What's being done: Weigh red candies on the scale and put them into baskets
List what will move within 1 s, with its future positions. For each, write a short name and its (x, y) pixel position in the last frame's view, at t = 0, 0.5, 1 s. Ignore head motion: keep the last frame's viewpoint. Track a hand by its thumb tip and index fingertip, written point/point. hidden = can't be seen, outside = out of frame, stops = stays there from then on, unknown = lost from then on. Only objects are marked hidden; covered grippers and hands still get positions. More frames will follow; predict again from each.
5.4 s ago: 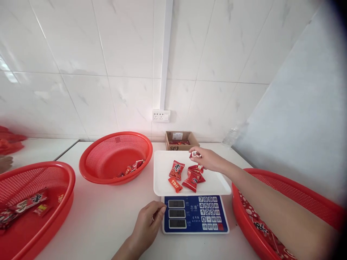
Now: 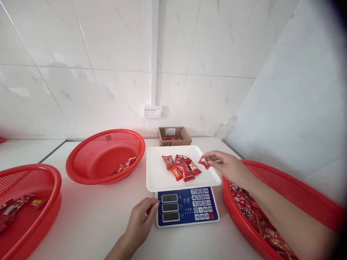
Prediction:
left hand: (158, 204)/(161, 207) (158, 208)/(162, 211) (140, 193)/(144, 192)
right hand: (208, 160)/(202, 158) (224, 201)/(218, 191) outside

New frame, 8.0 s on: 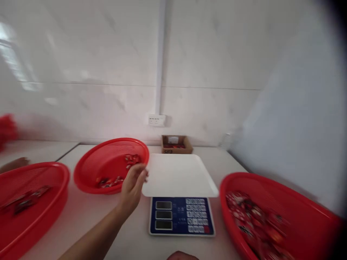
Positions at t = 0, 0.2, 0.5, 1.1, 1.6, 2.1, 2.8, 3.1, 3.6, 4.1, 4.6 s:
red packet with white lettering: hidden hidden hidden (242, 202) (255, 183) (170, 174) stops
small orange candy: hidden hidden hidden hidden hidden hidden hidden hidden (257, 189) (184, 176) (184, 176)
red candy with white pattern: hidden hidden hidden hidden hidden hidden hidden (262, 221) (270, 201) (192, 172) (179, 166)
left hand: (144, 170)/(145, 166) (154, 213)/(156, 214) (154, 219)/(156, 222) (155, 217)/(157, 222) (156, 215)/(157, 222) (150, 207)/(154, 209) (130, 183)/(131, 181) (133, 184)/(134, 183) (134, 186)/(136, 184) (133, 187)/(136, 187) (134, 187)/(137, 187)

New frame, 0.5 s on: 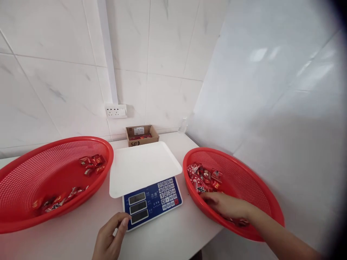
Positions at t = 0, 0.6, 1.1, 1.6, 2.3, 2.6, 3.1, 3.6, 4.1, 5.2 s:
red packet with white lettering: hidden (197, 171) (204, 154) (139, 167) stops
small orange candy: hidden hidden hidden hidden hidden hidden (205, 158) (153, 164) stops
red candy with white pattern: hidden hidden hidden hidden hidden (209, 179) (213, 164) (160, 159) (147, 157) (157, 145)
left hand: (128, 220)/(130, 221) (128, 217)/(132, 221) (128, 215)/(131, 221) (121, 211)/(126, 210) (89, 194)/(91, 191) (94, 195)/(96, 191) (96, 195)/(99, 192) (94, 197)/(99, 195) (96, 197)/(102, 194) (99, 197)/(104, 196)
right hand: (208, 203)/(196, 197) (201, 187)/(192, 176) (200, 157)/(198, 152) (157, 149)/(153, 146) (206, 184)/(205, 177) (210, 185)/(204, 179) (204, 157)/(202, 152) (154, 160)/(151, 153) (148, 156)/(146, 149) (163, 143)/(161, 144)

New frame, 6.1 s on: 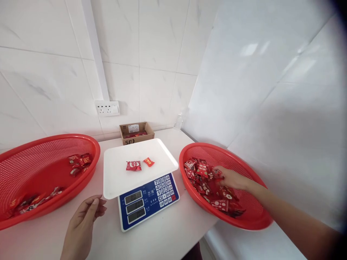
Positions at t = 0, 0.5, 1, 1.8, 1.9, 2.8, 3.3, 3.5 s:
large red and gold packet: (218, 174) (206, 150) (154, 156) (141, 153) stops
dark red floral candy packet: hidden (201, 161) (144, 168) stops
right hand: (220, 185)/(210, 173) (205, 148)/(203, 144) (153, 150)/(153, 146) (143, 172)/(142, 159) (143, 177)/(141, 160) (148, 162)/(147, 162) (149, 162)/(154, 166) (148, 164)/(147, 166)

